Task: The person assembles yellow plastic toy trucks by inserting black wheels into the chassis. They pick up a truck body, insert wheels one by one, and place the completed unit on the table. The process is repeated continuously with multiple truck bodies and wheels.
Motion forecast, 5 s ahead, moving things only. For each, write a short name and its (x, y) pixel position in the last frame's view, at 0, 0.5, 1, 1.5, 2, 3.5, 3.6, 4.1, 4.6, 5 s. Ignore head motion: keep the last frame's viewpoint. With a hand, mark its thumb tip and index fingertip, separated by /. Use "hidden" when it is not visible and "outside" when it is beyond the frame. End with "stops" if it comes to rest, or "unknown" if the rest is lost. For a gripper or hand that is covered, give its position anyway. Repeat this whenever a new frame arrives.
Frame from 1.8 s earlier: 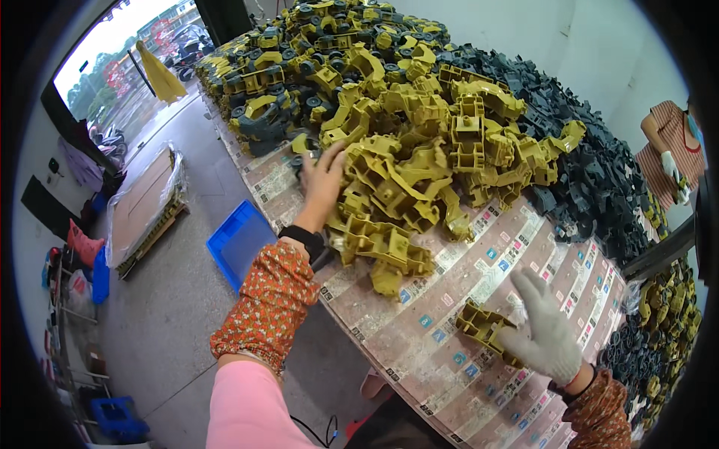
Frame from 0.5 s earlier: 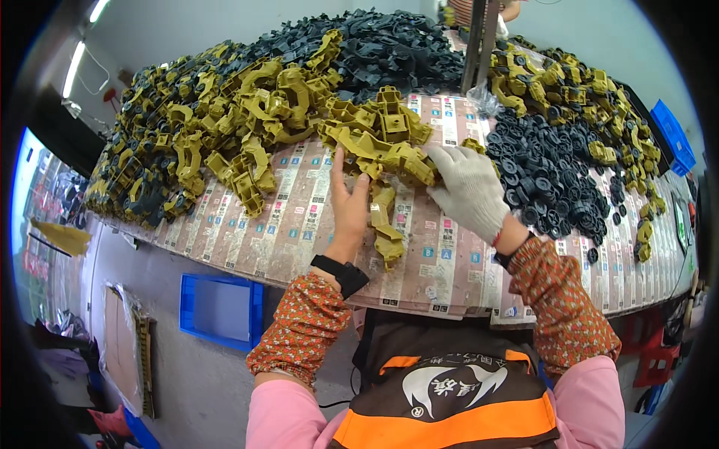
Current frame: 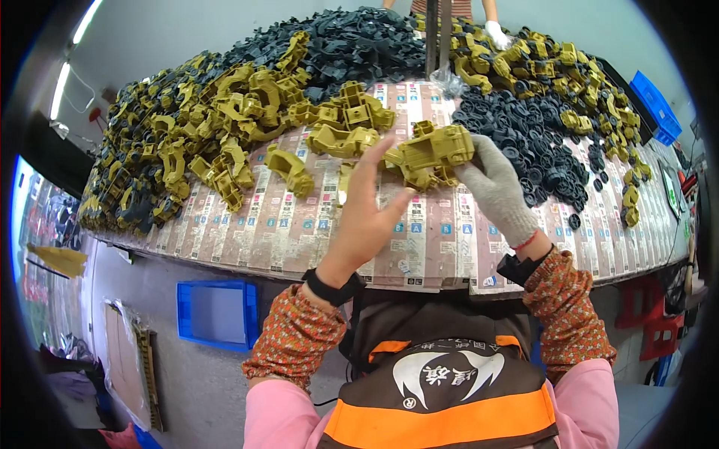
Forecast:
yellow toy truck body: (433, 152) (475, 157) (463, 221) (481, 263) (487, 263) (462, 258) (458, 256) (466, 255) (485, 248) (496, 251)
yellow toy truck body: (434, 142) (438, 157) stops
black plastic wheel: (574, 221) (574, 221) (574, 221) (555, 232) (515, 237) (484, 233) (483, 231) (489, 230) (506, 215) (515, 216)
black plastic wheel: hidden hidden hidden hidden hidden hidden hidden hidden (589, 215) (535, 231)
left hand: (403, 191)/(387, 139) (451, 195)/(450, 144) (472, 217)/(461, 199) (489, 236)/(484, 235) (499, 260)/(483, 229) (475, 242)/(460, 224) (474, 239)/(459, 222) (481, 235)/(467, 220) (486, 219)/(490, 228) (493, 215)/(501, 229)
right hand: (460, 162)/(454, 145) (494, 167)/(493, 149) (585, 216)/(583, 215) (555, 235)/(558, 230) (513, 251)/(516, 232) (564, 167)/(564, 155) (554, 172)/(555, 156) (598, 212)/(593, 208) (585, 223)/(588, 215) (533, 242)/(537, 224)

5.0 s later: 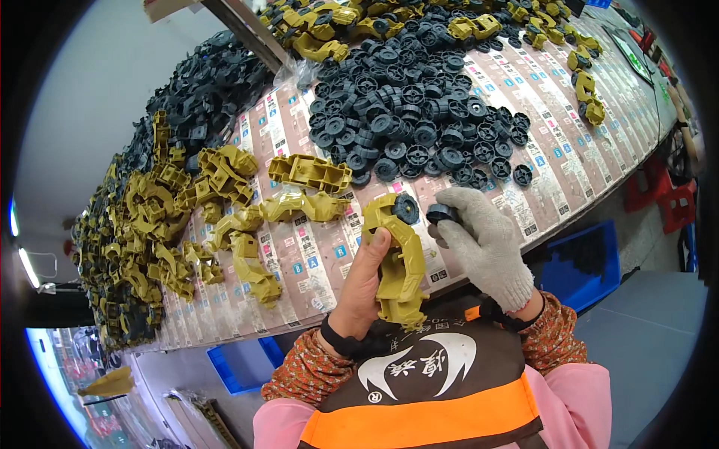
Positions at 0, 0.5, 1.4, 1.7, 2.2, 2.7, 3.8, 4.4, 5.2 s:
yellow toy truck body: (398, 260) (384, 243) (400, 250) (414, 276) (410, 237) (383, 250) (421, 261) (408, 259) (378, 251)
black plastic wheel: (407, 209) (376, 194) hidden hidden hidden hidden (401, 239) (387, 229) hidden
black plastic wheel: (443, 214) (427, 258) hidden hidden hidden hidden hidden hidden hidden
black plastic wheel: (522, 175) (522, 175) (522, 175) (522, 175) (522, 175) (523, 176) (444, 244) (427, 226) (379, 209)
black plastic wheel: hidden hidden hidden hidden hidden hidden hidden (481, 179) (466, 207)
left hand: (372, 226)/(402, 225) (363, 219)/(365, 204) (415, 258)/(375, 206) (414, 274)/(408, 210) (366, 241)/(367, 198) (365, 231)/(389, 226) (435, 267)/(407, 213) (423, 251)/(399, 208) (370, 227)/(368, 212)
right hand: (444, 230)/(443, 205) (432, 272)/(426, 245) (433, 279)/(427, 251) (441, 268)/(435, 210) (442, 254)/(445, 229) (533, 177)/(537, 169) (449, 254)/(442, 224) (484, 187)/(484, 175) (471, 217)/(466, 201)

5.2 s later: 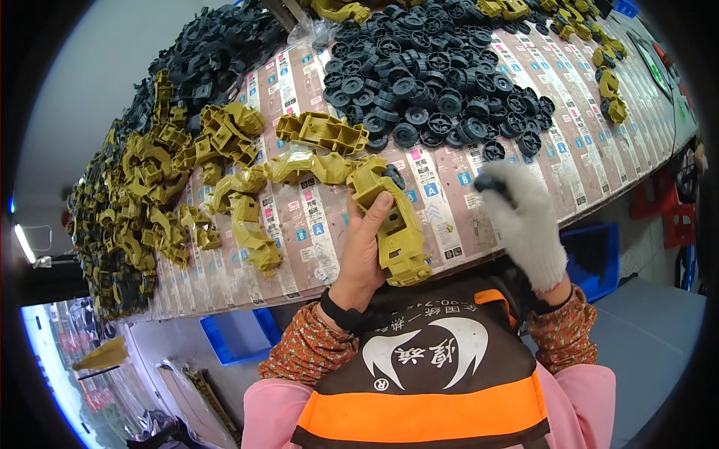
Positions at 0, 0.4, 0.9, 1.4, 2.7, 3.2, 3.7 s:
yellow toy truck body: (391, 222) (385, 218) (388, 215) (445, 149) hidden hidden hidden
black plastic wheel: (394, 177) (382, 170) hidden hidden hidden hidden hidden
black plastic wheel: (488, 183) (435, 241) (438, 258) hidden hidden hidden hidden
left hand: (384, 195)/(382, 179) (382, 196)/(359, 171) (404, 214)/(333, 170) (419, 192)/(380, 133) (314, 250)/(315, 246) (307, 255)/(310, 253) (304, 258)/(306, 256)
right hand: (492, 194)/(489, 176) (443, 252)/(439, 230) (441, 272)/(433, 236) (463, 207)/(466, 175) (542, 20)/(549, 13) (526, 1)/outside (528, 5)/(532, 0)

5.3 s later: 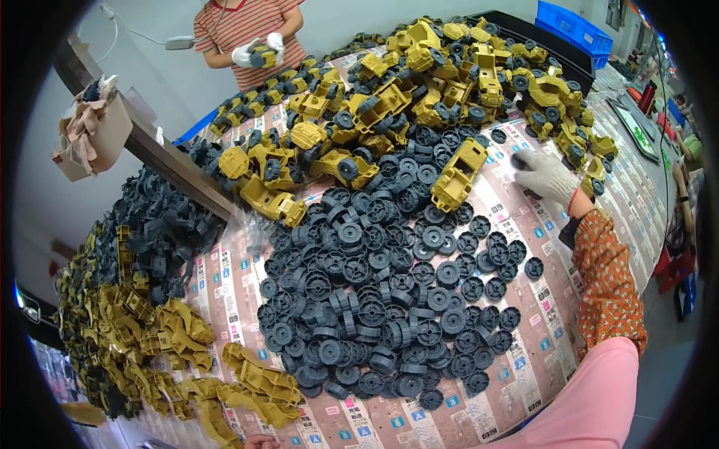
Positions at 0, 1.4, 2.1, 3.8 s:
yellow toy truck with wheels: (460, 174) (426, 303) (559, 158) (563, 141)
right hand: (523, 175)/(519, 157) (480, 293)/(470, 255) (572, 167)/(572, 171) (553, 192)/(552, 174)

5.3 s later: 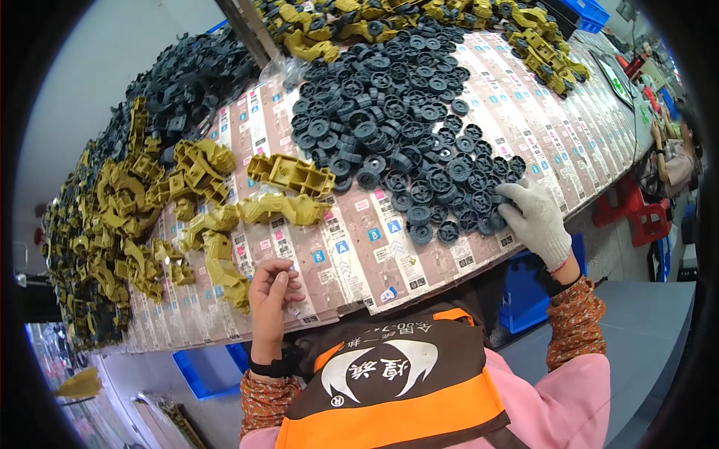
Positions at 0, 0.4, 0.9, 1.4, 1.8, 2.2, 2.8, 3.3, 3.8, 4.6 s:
yellow toy truck body: (283, 208) (283, 208) (282, 220) (336, 263) (362, 290) (366, 283) (388, 289) (360, 277) (346, 269) (340, 269)
black plastic wheel: hidden (484, 167) (417, 250) (386, 239) (381, 236) (382, 249) (411, 262) (371, 236) (341, 224) hidden
black plastic wheel: hidden hidden hidden hidden hidden hidden hidden (444, 231) (390, 273) (387, 292)
left hand: (284, 272)/(287, 263) (269, 271)/(271, 257) (276, 214)/(281, 196) (320, 243)/(329, 223) (355, 263)/(357, 245) (378, 274)/(354, 242) (400, 281)/(386, 244) (360, 257)/(358, 243) (344, 250)/(340, 237) (359, 274)/(308, 239)
right hand: (508, 205)/(506, 190) (495, 173)/(491, 158) (428, 254)/(416, 240) (396, 250)/(387, 230) (386, 245)/(383, 229) (390, 266)/(386, 243) (440, 256)/(437, 246) (449, 234)/(451, 215) (401, 279)/(398, 259) (401, 307)/(386, 287)

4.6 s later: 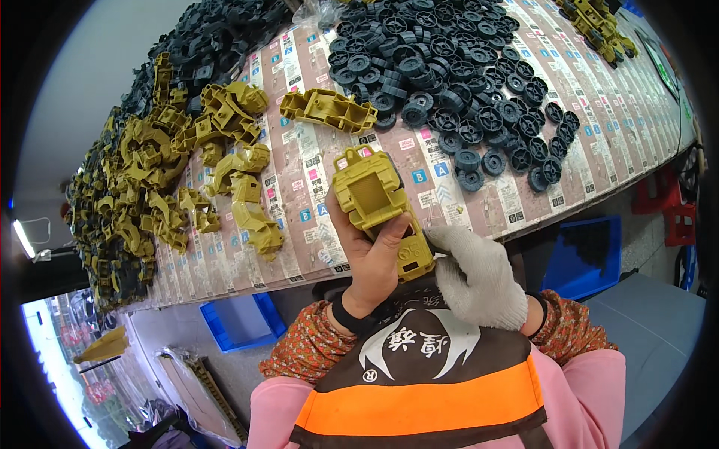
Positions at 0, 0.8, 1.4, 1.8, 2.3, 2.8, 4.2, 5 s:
yellow toy truck body: (382, 211) (439, 241) (402, 226) (412, 239) (427, 242) (443, 250) (395, 207) (398, 205)
black plastic wheel: hidden hidden hidden hidden (406, 198) (425, 205) (347, 175) hidden
black plastic wheel: hidden hidden (553, 168) (557, 161) (459, 193) (475, 212) (388, 150) (396, 151)
left hand: (403, 218)/(347, 176) (395, 235)/(398, 169) (373, 176)/(411, 173) (405, 191)/(414, 175) (438, 214)/(414, 167) (460, 239)/(441, 175) (389, 178)/(355, 148) (428, 204)/(333, 156)
right hand: (446, 260)/(432, 235) (483, 236)/(479, 207) (554, 179)/(561, 157) (553, 171)/(553, 158) (460, 210)/(462, 184) (483, 222)/(474, 197) (458, 233)/(437, 219) (457, 267)/(449, 203)

